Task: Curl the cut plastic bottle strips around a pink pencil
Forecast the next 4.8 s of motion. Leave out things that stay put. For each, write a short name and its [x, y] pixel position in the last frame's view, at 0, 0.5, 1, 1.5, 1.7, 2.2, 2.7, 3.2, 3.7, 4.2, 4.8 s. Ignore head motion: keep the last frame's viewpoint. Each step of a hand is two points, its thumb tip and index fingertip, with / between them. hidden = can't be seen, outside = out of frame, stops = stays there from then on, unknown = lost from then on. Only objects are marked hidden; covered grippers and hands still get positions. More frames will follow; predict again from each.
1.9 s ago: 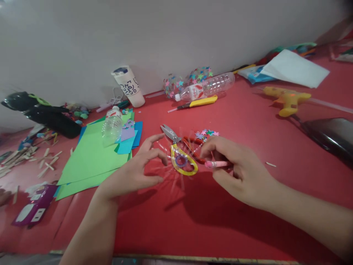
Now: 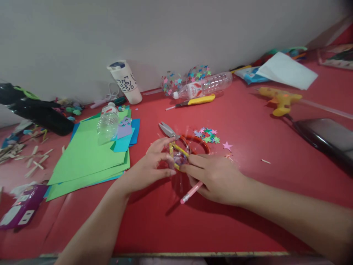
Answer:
clear plastic bottle top cut into strips: [179, 158] [179, 156] [180, 156] [179, 158] [180, 159] [180, 159] [183, 158] [183, 159] [177, 161] [174, 163] [175, 158]
pink pencil: [194, 190] [194, 187] [195, 186] [209, 187] [219, 187] [220, 164] [217, 136] [205, 153] [209, 189] [207, 188] [193, 158]
left hand: [178, 172]/[178, 170] [177, 169]/[172, 170] [175, 170]/[171, 164] [161, 154]/[161, 150] [159, 151]/[158, 150] [170, 162]/[173, 165] [164, 160]/[167, 161] [170, 162]/[179, 155] [171, 162]/[172, 145] [170, 164]/[173, 159] [175, 158]/[178, 157]
right hand: [195, 177]/[183, 174] [195, 174]/[184, 171] [195, 171]/[184, 169] [201, 167]/[187, 161] [204, 163]/[192, 161] [205, 152]/[198, 154] [215, 147]/[208, 149] [209, 155]/[195, 154] [206, 177]/[191, 175] [201, 178]/[188, 176] [186, 163]/[185, 167]

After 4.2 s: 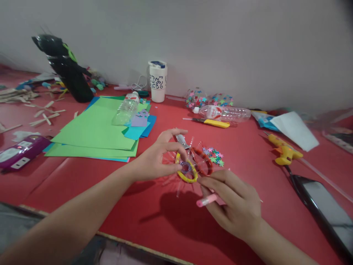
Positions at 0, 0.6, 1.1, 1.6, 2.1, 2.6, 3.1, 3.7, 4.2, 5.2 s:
clear plastic bottle top cut into strips: [185, 166] [187, 163] [188, 164] [190, 164] [192, 167] [194, 168] [193, 164] [194, 164] [195, 164] [193, 166]
pink pencil: [211, 199] [205, 168] [210, 168] [207, 175] [209, 168] [206, 168] [195, 163] [192, 169] [191, 168] [191, 173]
left hand: [180, 166]/[186, 163] [186, 162]/[191, 163] [179, 157]/[186, 156] [187, 174]/[193, 176] [185, 167]/[185, 166] [189, 171]/[191, 169] [191, 175]/[195, 174] [195, 175]/[195, 173] [197, 176]/[195, 173] [194, 179]/[195, 177]
right hand: [207, 189]/[197, 182] [197, 171]/[194, 174] [201, 169]/[199, 178] [200, 173]/[196, 177] [206, 169]/[200, 172] [203, 169]/[199, 170] [205, 170]/[197, 162] [201, 174]/[200, 173] [202, 176]/[198, 176] [203, 179]/[198, 177]

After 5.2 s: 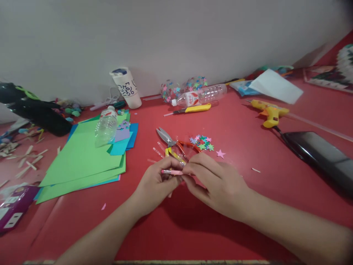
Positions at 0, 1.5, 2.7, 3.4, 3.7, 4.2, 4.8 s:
pink pencil: [176, 172] [178, 166] stops
left hand: [182, 178]/[183, 174] [184, 171]/[182, 170] [185, 170]/[182, 169] [183, 170]/[182, 169] [182, 169]/[181, 168] [179, 169]/[180, 168] [183, 169]/[182, 167]
right hand: [188, 175]/[184, 175] [183, 166]/[185, 170] [184, 165]/[185, 169] stops

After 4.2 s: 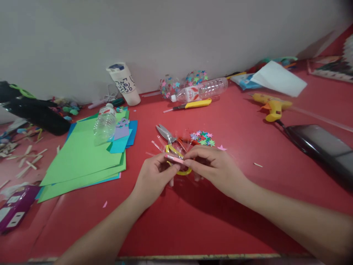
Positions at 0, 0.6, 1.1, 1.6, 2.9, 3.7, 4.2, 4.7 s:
pink pencil: [177, 160] [178, 160] [178, 161] [177, 161] [181, 169] stops
left hand: [179, 165]/[181, 164] [184, 165]/[183, 164] [182, 167]/[182, 165] [182, 165]/[176, 161] [179, 171]/[180, 167] stops
right hand: [184, 161]/[184, 167] [186, 160]/[184, 166] [188, 165]/[183, 168] [185, 163]/[182, 166] [190, 167]/[184, 171] stops

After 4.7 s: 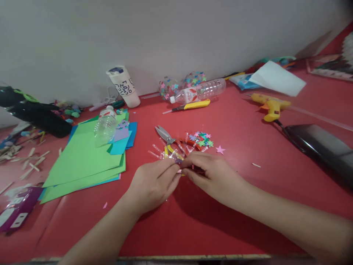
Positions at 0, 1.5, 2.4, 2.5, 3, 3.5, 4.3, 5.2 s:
left hand: [178, 174]/[179, 170] [179, 169]/[179, 172] [178, 178]/[184, 173] stops
right hand: [186, 168]/[183, 172] [183, 170]/[186, 169] [187, 176]/[188, 178] [187, 176]/[190, 179] [184, 177]/[191, 177] stops

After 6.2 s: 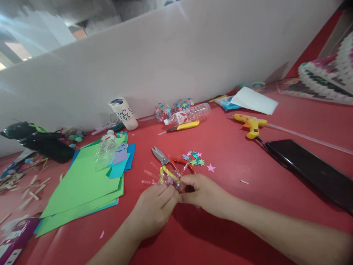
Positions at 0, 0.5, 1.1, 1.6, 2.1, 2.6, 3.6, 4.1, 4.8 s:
pink pencil: hidden [175, 188] [183, 175] [199, 169] [193, 178] [194, 217] [201, 186] [199, 194] [177, 213]
left hand: [174, 200]/[177, 198] [157, 182]/[154, 164] [156, 176]/[160, 167] [154, 180]/[154, 162] [163, 185]/[155, 158] [147, 171]/[156, 166] [167, 193]/[160, 160] [160, 191]/[170, 178] [160, 185]/[163, 178]
right hand: [177, 198]/[184, 197] [180, 187]/[181, 191] [190, 174]/[176, 168] [189, 168]/[182, 168] [187, 177]/[179, 175] [181, 199]/[174, 201] [185, 180]/[182, 184] [186, 185]/[180, 190] [179, 200]/[168, 191]

